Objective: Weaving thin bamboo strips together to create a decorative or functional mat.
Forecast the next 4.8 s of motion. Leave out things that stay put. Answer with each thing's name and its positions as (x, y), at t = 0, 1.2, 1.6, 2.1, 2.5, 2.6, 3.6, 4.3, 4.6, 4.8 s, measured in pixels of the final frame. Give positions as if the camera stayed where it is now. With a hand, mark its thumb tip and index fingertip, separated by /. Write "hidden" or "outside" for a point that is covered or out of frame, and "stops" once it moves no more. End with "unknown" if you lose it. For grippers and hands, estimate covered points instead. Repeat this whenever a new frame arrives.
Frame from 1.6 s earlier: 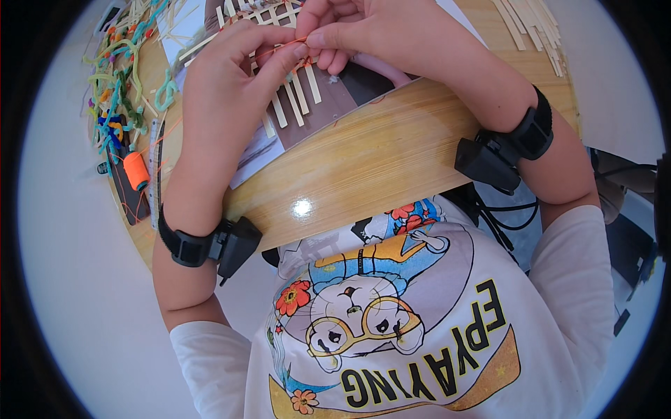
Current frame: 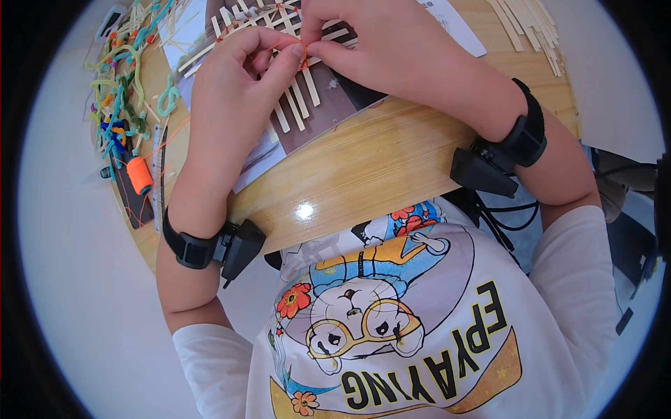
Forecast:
woven bamboo strip mat: (270, 44) (279, 53) (280, 43) (281, 41) (277, 49) (279, 51) (279, 45) (273, 69) (269, 65) (268, 65)
orange thread: (302, 50) (313, 51) (321, 44) (325, 41) (323, 49) (325, 51) (327, 59) (318, 69) (310, 67) (311, 68)
left hand: (298, 50)/(287, 51) (264, 53)/(236, 74) (256, 55)/(230, 73) (249, 58)/(227, 71) (238, 39)/(222, 32) (278, 58)/(263, 36) (322, 93)/(311, 64) (310, 67)/(307, 62) (304, 59)/(301, 54) (304, 59)/(303, 49)
right hand: (315, 50)/(320, 38) (320, 43)/(324, 36) (329, 43)/(339, 33) (348, 38)/(364, 30) (343, 44)/(351, 38) (343, 42)/(350, 36) (349, 56)/(349, 45) (325, 26)/(318, 23) (322, 55)/(311, 57) (312, 60)/(310, 66)

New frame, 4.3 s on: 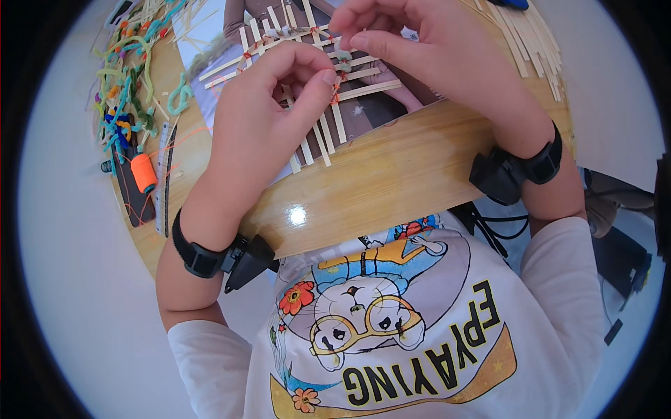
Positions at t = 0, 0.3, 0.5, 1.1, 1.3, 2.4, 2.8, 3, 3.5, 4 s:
orange thread: (338, 82) (333, 80) (333, 81) (332, 80) (321, 79) (333, 90) (319, 71) (319, 70) (315, 67) (318, 71)
left hand: (331, 79)/(327, 74) (326, 71)/(323, 65) (327, 71)/(326, 61) (311, 93)/(310, 73) (304, 90)/(298, 78) (314, 72)/(314, 43) (326, 85)/(315, 67) (327, 83)/(317, 68) (322, 81)/(311, 76) (328, 85)/(312, 79)
right hand: (353, 42)/(344, 37) (348, 70)/(334, 71) (336, 74)/(332, 79) (333, 70)/(332, 74) (332, 69)/(327, 75) (333, 77)/(328, 84) (328, 72)/(320, 75) (331, 71)/(323, 74) (334, 70)/(326, 68) (335, 68)/(336, 72)

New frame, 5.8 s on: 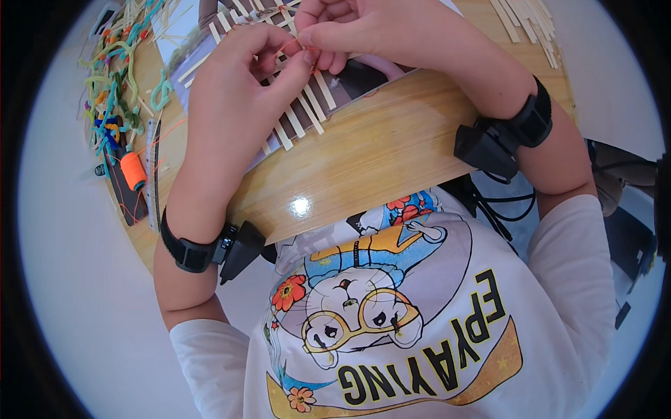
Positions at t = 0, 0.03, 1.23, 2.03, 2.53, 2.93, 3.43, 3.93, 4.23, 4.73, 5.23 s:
woven bamboo strip mat: (268, 52) (269, 52) (267, 49) (273, 49) (267, 51) (268, 51) (271, 50) (273, 48) (271, 49) (280, 43) (277, 36)
orange thread: (297, 43) (296, 41) (294, 40) (305, 45) (304, 47) (301, 45) (310, 45) (315, 48) (318, 46) (322, 42) (313, 68)
left hand: (307, 59)/(291, 54) (308, 58)/(291, 52) (299, 58)/(289, 48) (300, 55)/(292, 47) (302, 53)/(288, 47) (302, 53)/(287, 48) (293, 52)/(286, 48) (282, 64)/(272, 62) (279, 70)/(272, 65) (282, 74)/(275, 75) (302, 64)/(281, 55)
right hand: (301, 37)/(307, 45) (301, 36)/(307, 44) (305, 38)/(314, 45) (323, 39)/(320, 33) (320, 48)/(322, 44) (313, 46)/(314, 38) (315, 42)/(322, 39) (320, 34)/(324, 32) (337, 34)/(346, 29) (337, 29)/(350, 27) outside

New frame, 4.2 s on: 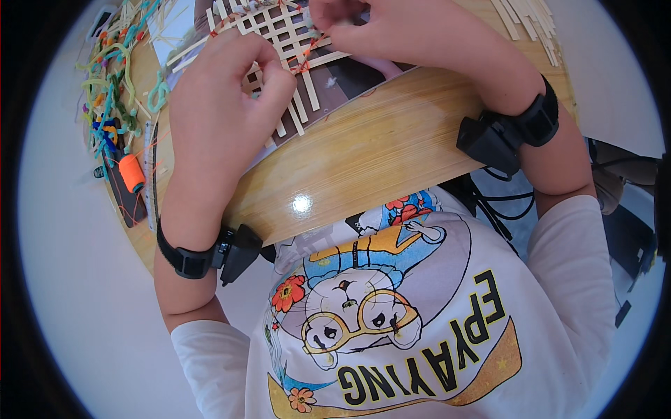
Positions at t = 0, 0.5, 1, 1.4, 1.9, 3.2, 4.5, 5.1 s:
woven bamboo strip mat: (265, 49) (274, 43) (271, 36) (269, 39) (248, 14) outside outside hidden
orange thread: (312, 45) (316, 41) (308, 67) (313, 65) (285, 31) (248, 17) (238, 13) hidden
left hand: (274, 70)/(267, 66) (277, 75)/(270, 75) (296, 64)/(275, 55) (300, 85)/(292, 74) (277, 53)/(267, 50) (245, 38)/(233, 35) (238, 33)/(228, 34) unknown
right hand: (331, 33)/(341, 27) (331, 28)/(344, 26) outside outside outside outside outside outside

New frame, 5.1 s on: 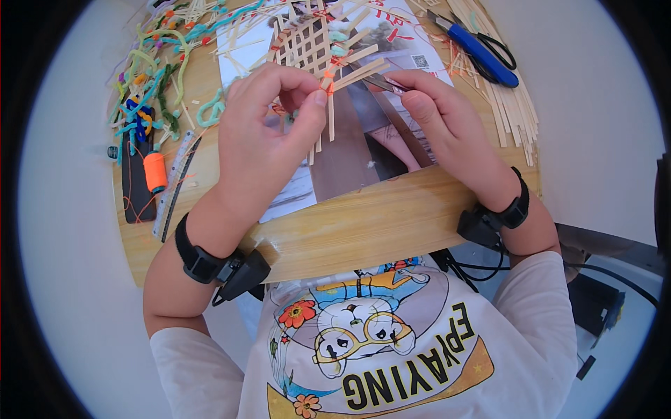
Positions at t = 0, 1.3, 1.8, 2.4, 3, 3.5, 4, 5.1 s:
woven bamboo strip mat: hidden (353, 83) (353, 91) (355, 94) (357, 93) (350, 94) (335, 101) (378, 88)
orange thread: hidden (349, 120) (348, 125) (349, 127) (348, 130) (334, 127) hidden (306, 120)
pink craft knife: (394, 86) (409, 104) (396, 118) (396, 119) (417, 85) (430, 64) stops
right hand: (399, 94)/(381, 78) (417, 122)/(409, 89) (407, 134)/(400, 107) (407, 136)/(401, 112) (435, 51)/(431, 34) (377, 116)/(367, 88) (374, 133)/(371, 126) (428, 118)/(422, 111)

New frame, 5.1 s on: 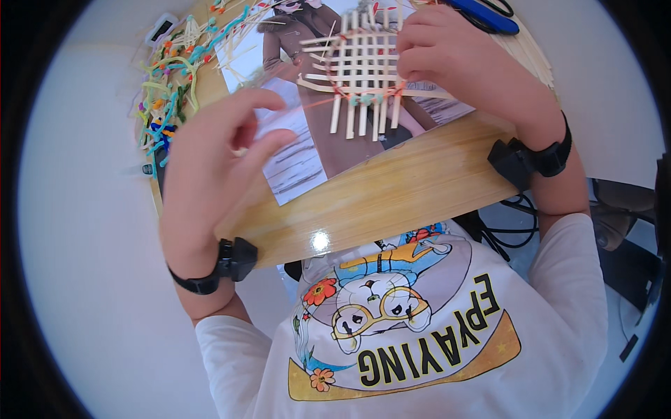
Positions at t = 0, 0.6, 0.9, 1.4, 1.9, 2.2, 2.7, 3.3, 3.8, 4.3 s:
woven bamboo strip mat: (366, 63) (379, 50) (378, 52) (378, 52) (378, 52) (378, 52) (378, 52) (335, 17) (285, 17) (277, 16)
orange thread: (299, 107) (76, 149) (102, 271) (454, 186) (282, 230) (376, 189) (490, 15) (531, 30) (604, 55) (628, 120)
left hand: (280, 134)/(268, 110) (37, 163)/(50, 158) unknown
right hand: (417, 79)/(410, 73) (417, 64)/(416, 58) (437, 113)/(392, 154) (513, 5)/(490, 14) outside outside/(485, 3) (493, 18)/(483, 44) (556, 65)/(520, 90) unknown

